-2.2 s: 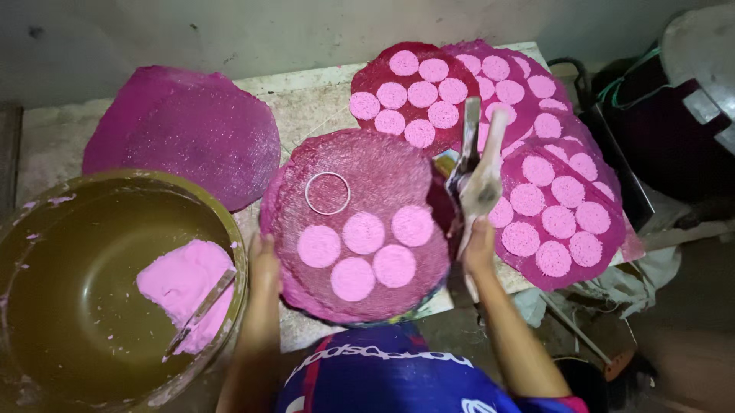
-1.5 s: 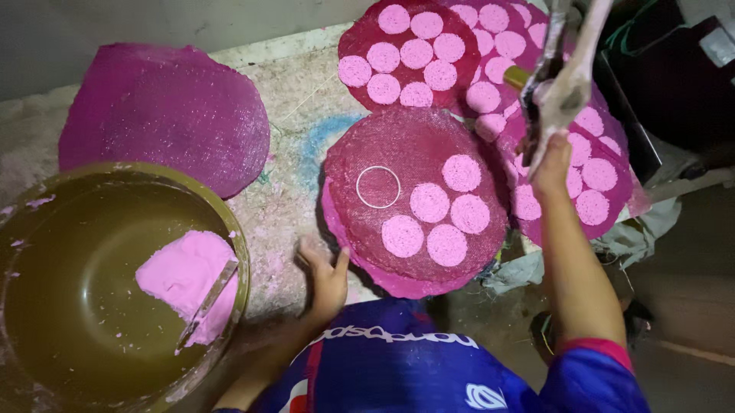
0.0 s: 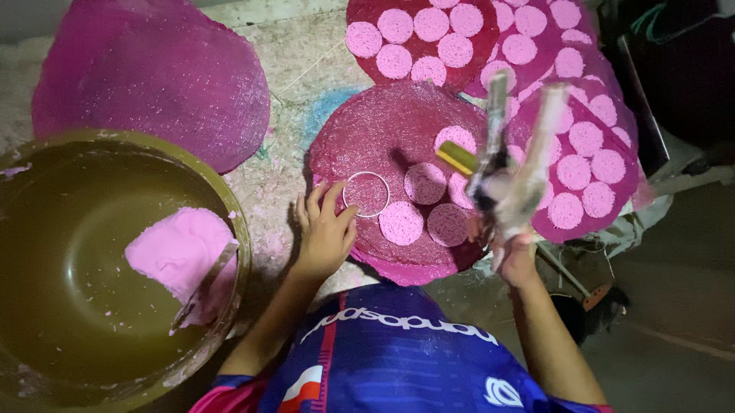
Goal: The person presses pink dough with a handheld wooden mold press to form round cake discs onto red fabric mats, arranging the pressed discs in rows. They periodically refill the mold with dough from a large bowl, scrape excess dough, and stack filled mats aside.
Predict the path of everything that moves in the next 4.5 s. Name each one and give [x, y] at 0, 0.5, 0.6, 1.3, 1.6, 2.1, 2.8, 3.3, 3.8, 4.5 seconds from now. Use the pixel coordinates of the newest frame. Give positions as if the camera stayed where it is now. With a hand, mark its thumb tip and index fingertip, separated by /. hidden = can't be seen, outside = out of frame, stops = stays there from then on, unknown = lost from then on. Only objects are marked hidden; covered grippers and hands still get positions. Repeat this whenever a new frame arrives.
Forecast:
wooden dough press with brass barrel: [508, 189] [381, 179] [376, 177] [371, 169] [361, 179] [370, 166] [495, 164] [525, 185] [537, 211] outside
thin white ring: [366, 194] [358, 201] [358, 201] [358, 201] [358, 201] [358, 201] [366, 194] [382, 143] [374, 134] [374, 134]
left hand: [353, 224]/[357, 207] [267, 133]/[300, 141] [259, 135]/[291, 144] [271, 131]/[294, 143] [262, 136]/[285, 148] [271, 124]/[295, 137] [370, 223]/[360, 160] [439, 193]/[434, 116] [535, 295]/[547, 228] outside
right hand: [525, 236]/[486, 214] [417, 182]/[444, 221] [406, 183]/[436, 217] [393, 183]/[412, 180] [388, 189]/[403, 199] [397, 176]/[412, 183] [514, 204]/[474, 210] [543, 218]/[500, 244] [542, 224]/[497, 259] outside

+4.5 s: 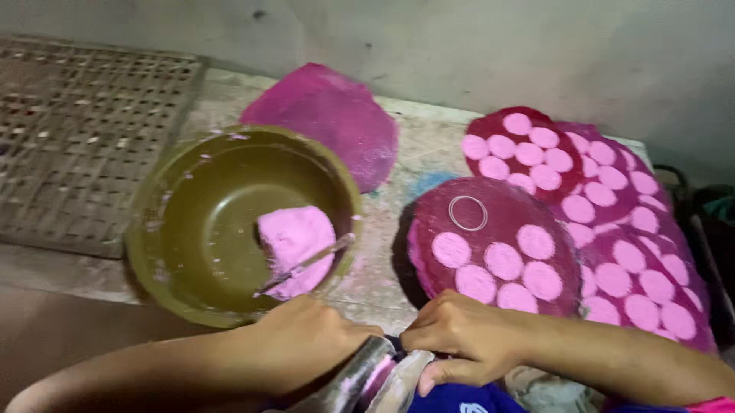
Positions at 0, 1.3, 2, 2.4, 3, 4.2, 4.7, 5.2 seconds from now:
wooden dough press with brass barrel: [377, 381] [242, 249] [189, 247] [168, 253] [160, 257] [262, 231] [235, 182] [251, 209]
metal dough knife: [305, 265] [305, 265] [305, 265] hidden hidden [297, 244] [287, 246] [309, 241]
left hand: [349, 355]/[362, 344] [246, 287]/[250, 286] [204, 279]/[202, 268] [192, 259]/[189, 253] [188, 249]/[168, 236] [239, 212]/[261, 212] [254, 189]/[245, 160] [261, 211]/[248, 165]
right hand: [424, 392]/[431, 357] [288, 249]/[274, 239] [363, 239]/[353, 223] [309, 257]/[304, 249] [280, 291]/[285, 285] [312, 266]/[303, 250] [297, 267]/[291, 238] [305, 244]/[303, 233]

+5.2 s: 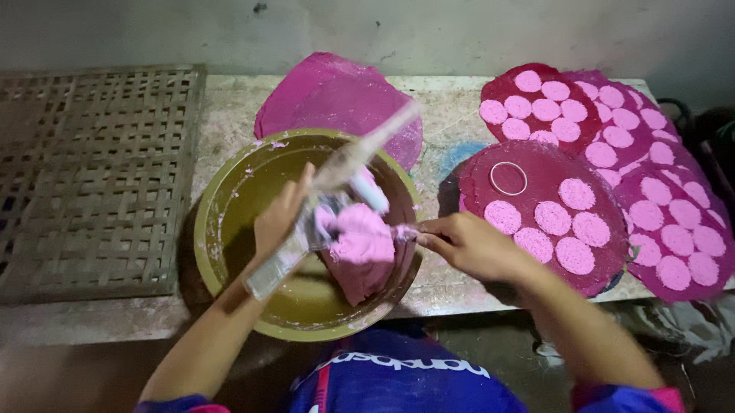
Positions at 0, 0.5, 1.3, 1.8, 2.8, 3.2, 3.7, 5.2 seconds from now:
wooden dough press with brass barrel: [322, 211] [313, 223] [294, 199] [282, 186] [528, 262] [589, 223] [652, 211] [530, 182]
metal dough knife: [396, 232] [397, 243] [325, 217] [338, 228] [381, 240] stops
left hand: [333, 211]/[308, 166] [328, 234]/[327, 220] [306, 211]/[291, 184] [295, 195]/[269, 158] [524, 289]/[508, 259] [548, 244]/[553, 220] [497, 182]/[478, 169] [449, 145]/[460, 143]
right hand: [407, 235]/[396, 225] [438, 262]/[427, 243] [353, 247]/[338, 215] [355, 243]/[347, 224] [593, 283]/[596, 273] [688, 249]/[584, 230] [666, 257]/[618, 233] [562, 185]/[568, 225]

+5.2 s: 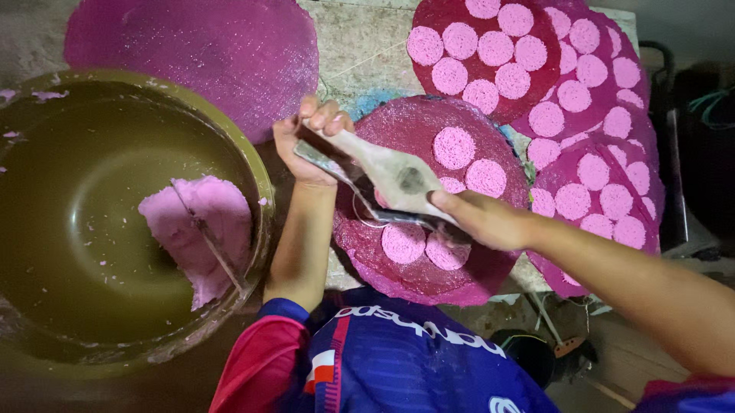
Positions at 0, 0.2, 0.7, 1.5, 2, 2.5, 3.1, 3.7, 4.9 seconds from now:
wooden dough press with brass barrel: [399, 186] [392, 191] [399, 177] [407, 177] [468, 189] [529, 217] [537, 227] [552, 237] [441, 147]
thin white ring: [372, 206] [372, 206] [372, 206] [372, 206] [372, 206] [380, 203] [385, 202] [418, 175] [415, 172]
left hand: [291, 122]/[305, 121] [286, 126]/[303, 127] [301, 102]/[317, 109] [309, 105]/[328, 111] [365, 175]/[375, 157] [380, 186]/[389, 168] [379, 227]/[378, 164] [419, 170]/[415, 133] [345, 82]/[369, 102]
right hand: [439, 195]/[444, 239] [426, 201]/[435, 245] [430, 191]/[435, 213] [436, 189]/[445, 220] [512, 235]/[457, 202] [554, 272]/[501, 246] [560, 284]/[508, 251] [571, 293]/[527, 262] [466, 160]/[485, 184]

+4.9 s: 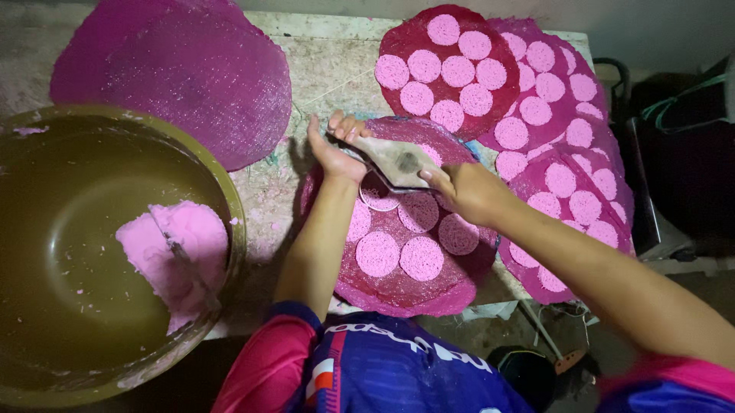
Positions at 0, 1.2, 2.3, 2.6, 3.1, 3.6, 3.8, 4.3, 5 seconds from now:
wooden dough press with brass barrel: [402, 164] [383, 157] [565, 250] [502, 246] outside outside outside outside outside
thin white ring: [380, 189] [380, 189] [383, 143] stops
metal dough knife: [186, 262] [186, 262] [186, 262] [186, 262] [186, 262] [186, 262] [186, 262] [173, 230] [194, 273]
left hand: [308, 108]/[332, 126] [293, 95]/[319, 103] [399, 167]/[389, 100] [441, 243]/[478, 166] outside/[305, 381] outside/[55, 382] outside/[25, 405] outside outside
right hand: [424, 174]/[447, 197] [411, 165]/[419, 182] [575, 291]/[533, 281] [514, 292]/[503, 277] outside outside [32, 325]/[4, 343] [186, 267]/[201, 232] [214, 301]/[220, 288]

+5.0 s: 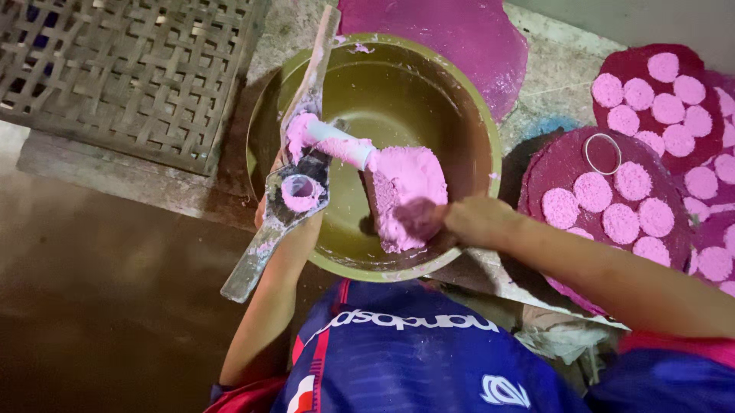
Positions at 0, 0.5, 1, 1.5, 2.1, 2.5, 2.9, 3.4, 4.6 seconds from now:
wooden dough press with brass barrel: [299, 172] [339, 187] [356, 199] [349, 180] [355, 173] [323, 129] [333, 112] [329, 138] [368, 138]
metal dough knife: [434, 215] [470, 224] [409, 222] [409, 212] [388, 199] [369, 155] [381, 156] [454, 100] [443, 144]
left hand: [330, 190]/[304, 152] [356, 194]/[326, 140] [366, 215]/[373, 190] [352, 180]/[353, 160] [367, 186]/[365, 150] [328, 136]/[295, 84] [354, 137]/[293, 71] [323, 189]/[334, 160] [390, 170]/[360, 102]
right hand: [457, 243]/[454, 234] [506, 235]/[483, 218] [447, 248]/[426, 224] [452, 239]/[427, 213] [426, 220]/[415, 198] [404, 205]/[390, 166] [409, 187]/[403, 162] [495, 127]/[484, 94] [470, 177]/[464, 133]

